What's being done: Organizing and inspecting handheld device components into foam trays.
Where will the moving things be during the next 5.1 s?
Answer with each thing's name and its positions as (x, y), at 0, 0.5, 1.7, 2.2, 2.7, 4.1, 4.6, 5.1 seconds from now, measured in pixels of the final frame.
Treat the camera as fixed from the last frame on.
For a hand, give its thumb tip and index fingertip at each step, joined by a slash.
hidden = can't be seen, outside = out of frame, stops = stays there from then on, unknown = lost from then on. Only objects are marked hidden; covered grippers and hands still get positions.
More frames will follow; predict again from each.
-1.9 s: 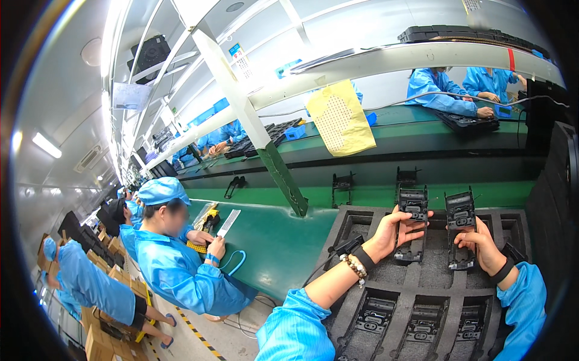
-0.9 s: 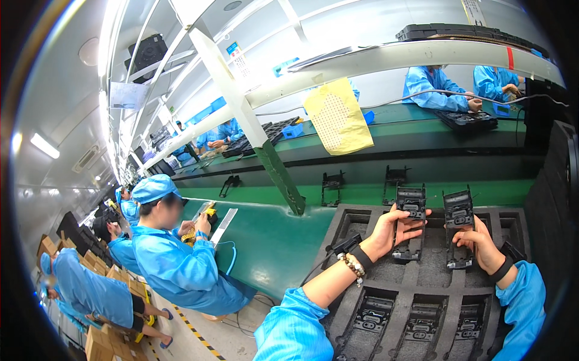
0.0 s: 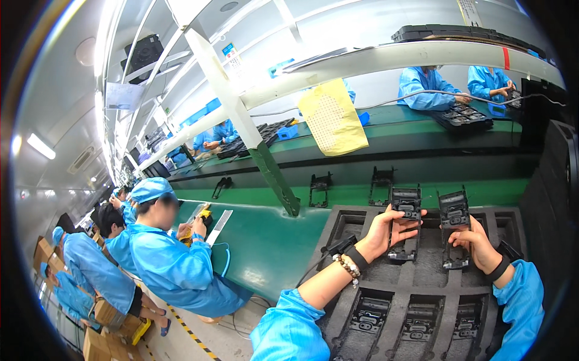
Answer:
black plastic device housing: (404, 219) hidden (404, 221) (410, 221) (413, 220) (412, 216) (410, 215) (418, 216)
black plastic device housing: (454, 226) (455, 225) (453, 226) (451, 221) (456, 215) (451, 213) (463, 216) (454, 213)
right hand: (458, 234)/(453, 219) (459, 235)/(452, 218) (458, 234)/(452, 218) (456, 221)/(448, 213) (469, 208)/(456, 208) (465, 212)/(451, 214) (468, 208)/(444, 214) (453, 227)/(436, 217)

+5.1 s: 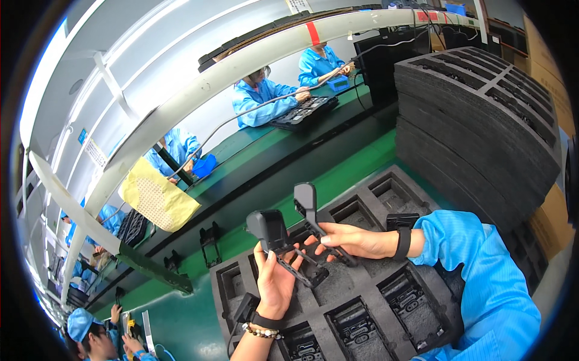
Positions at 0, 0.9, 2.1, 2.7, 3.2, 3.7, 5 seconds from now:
black plastic device housing: (282, 245) (276, 248) (246, 220) stops
black plastic device housing: (318, 223) (300, 241) (316, 220) (317, 175) (322, 163) (310, 186) (310, 186)
black plastic device housing: hidden hidden hidden hidden hidden (450, 265) (454, 236)
left hand: (273, 253)/(267, 235) (285, 263)/(268, 236) (243, 237)/(238, 225) (254, 240)/(250, 227) (255, 238)/(258, 231) (251, 237)/(257, 236) (290, 340)/(288, 329)
right hand: (323, 238)/(305, 234) (322, 274)/(305, 228) (321, 224)/(307, 234) (324, 169)/(320, 172) (326, 154)/(331, 154) (353, 196)/(349, 181) (470, 227)/(464, 219)

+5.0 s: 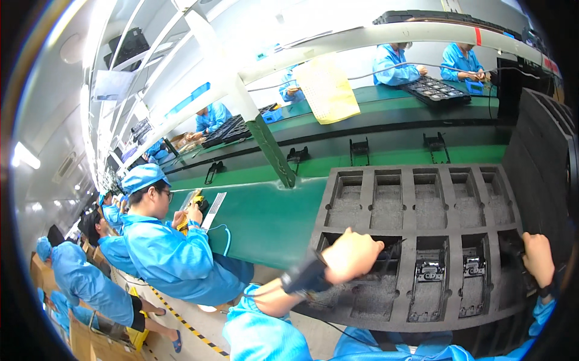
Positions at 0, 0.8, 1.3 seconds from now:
black plastic device housing: (384, 262) (397, 169) (388, 162)
black plastic device housing: (513, 255) (452, 162) (450, 154)
left hand: (373, 255)/(375, 246) (395, 172)/(399, 161) (389, 166)/(389, 156)
right hand: (527, 252)/(527, 241) (455, 164)/(450, 153) (453, 156)/(446, 146)

